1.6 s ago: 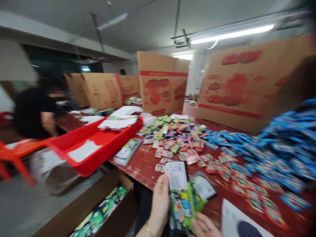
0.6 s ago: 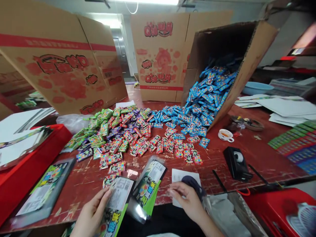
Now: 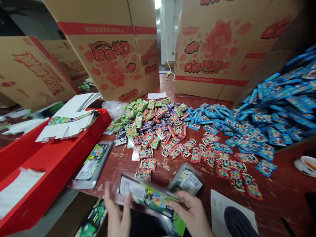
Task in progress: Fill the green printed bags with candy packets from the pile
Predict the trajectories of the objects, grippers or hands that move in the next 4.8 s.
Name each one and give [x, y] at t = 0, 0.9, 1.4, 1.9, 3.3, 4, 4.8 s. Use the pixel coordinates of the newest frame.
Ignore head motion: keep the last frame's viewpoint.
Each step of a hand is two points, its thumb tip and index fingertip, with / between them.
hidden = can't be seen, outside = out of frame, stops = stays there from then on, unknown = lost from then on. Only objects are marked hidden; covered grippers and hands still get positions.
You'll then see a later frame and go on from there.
green printed bag: [147, 196] [131, 194] [144, 181] [160, 180] [163, 181] [168, 178] [155, 171]
green candy packet: hidden [153, 145] [171, 145] [191, 156] hidden hidden hidden
right hand: [169, 204]/[170, 205] [153, 151]/[151, 140] [169, 154]/[172, 138] [190, 157]/[193, 146] unknown

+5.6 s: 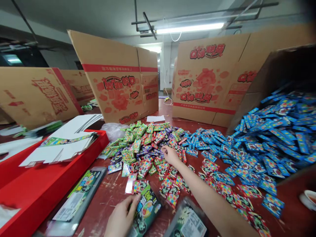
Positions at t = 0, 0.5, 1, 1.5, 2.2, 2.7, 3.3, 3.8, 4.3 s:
green printed bag: [144, 212] [148, 218] [165, 224] [170, 224] [165, 209] [168, 214] [172, 222] outside outside
purple candy packet: [159, 153] [162, 153] [191, 188] [193, 204] hidden hidden hidden hidden hidden
blue candy packet: hidden hidden hidden hidden hidden [193, 151] [197, 196] [187, 201] hidden
left hand: [141, 196]/[142, 205] [142, 206]/[143, 216] [162, 200]/[161, 210] [169, 200]/[167, 212] [163, 191]/[162, 198] unknown
right hand: [164, 152]/[161, 149] [163, 151]/[165, 152] [200, 190]/[195, 185] [191, 198]/[189, 193] [198, 169]/[195, 170] [194, 155]/[194, 152] [197, 188]/[195, 184] [186, 204]/[185, 199] [180, 232]/[183, 219]

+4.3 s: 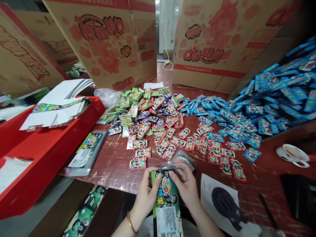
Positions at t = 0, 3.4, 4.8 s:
green printed bag: [167, 204] hidden [162, 194]
white paper envelope: [220, 204] [191, 191] [191, 197]
left hand: [160, 175]/[159, 171] [186, 167]/[178, 168] [187, 162]/[183, 164]

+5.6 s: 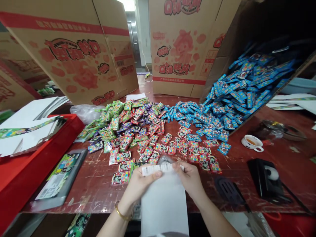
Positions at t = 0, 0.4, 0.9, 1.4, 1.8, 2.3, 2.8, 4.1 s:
green printed bag: [136, 205] [136, 205] [136, 205] [136, 205] [136, 205] [133, 187] [133, 231] [129, 196]
white paper envelope: [164, 201] [161, 200] [177, 203] [184, 200] [199, 210] [197, 178] [193, 174] [193, 174]
left hand: [160, 169]/[156, 175] [160, 171]/[154, 177] [176, 172]/[173, 176] [176, 172]/[177, 186] [166, 174]/[170, 180] [142, 205]/[126, 185] [147, 186]/[146, 183] [127, 161]/[126, 157]
right hand: [174, 164]/[174, 170] [183, 166]/[183, 165] [213, 173]/[231, 152] [202, 174]/[220, 152] [203, 171]/[220, 153] [168, 172]/[185, 150] [152, 172]/[163, 149] [158, 188]/[159, 168]

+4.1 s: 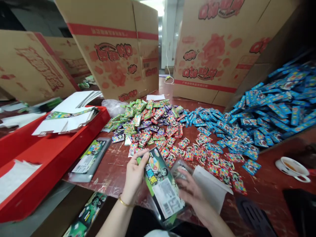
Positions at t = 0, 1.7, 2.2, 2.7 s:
green printed bag: [162, 186] hidden hidden [190, 210]

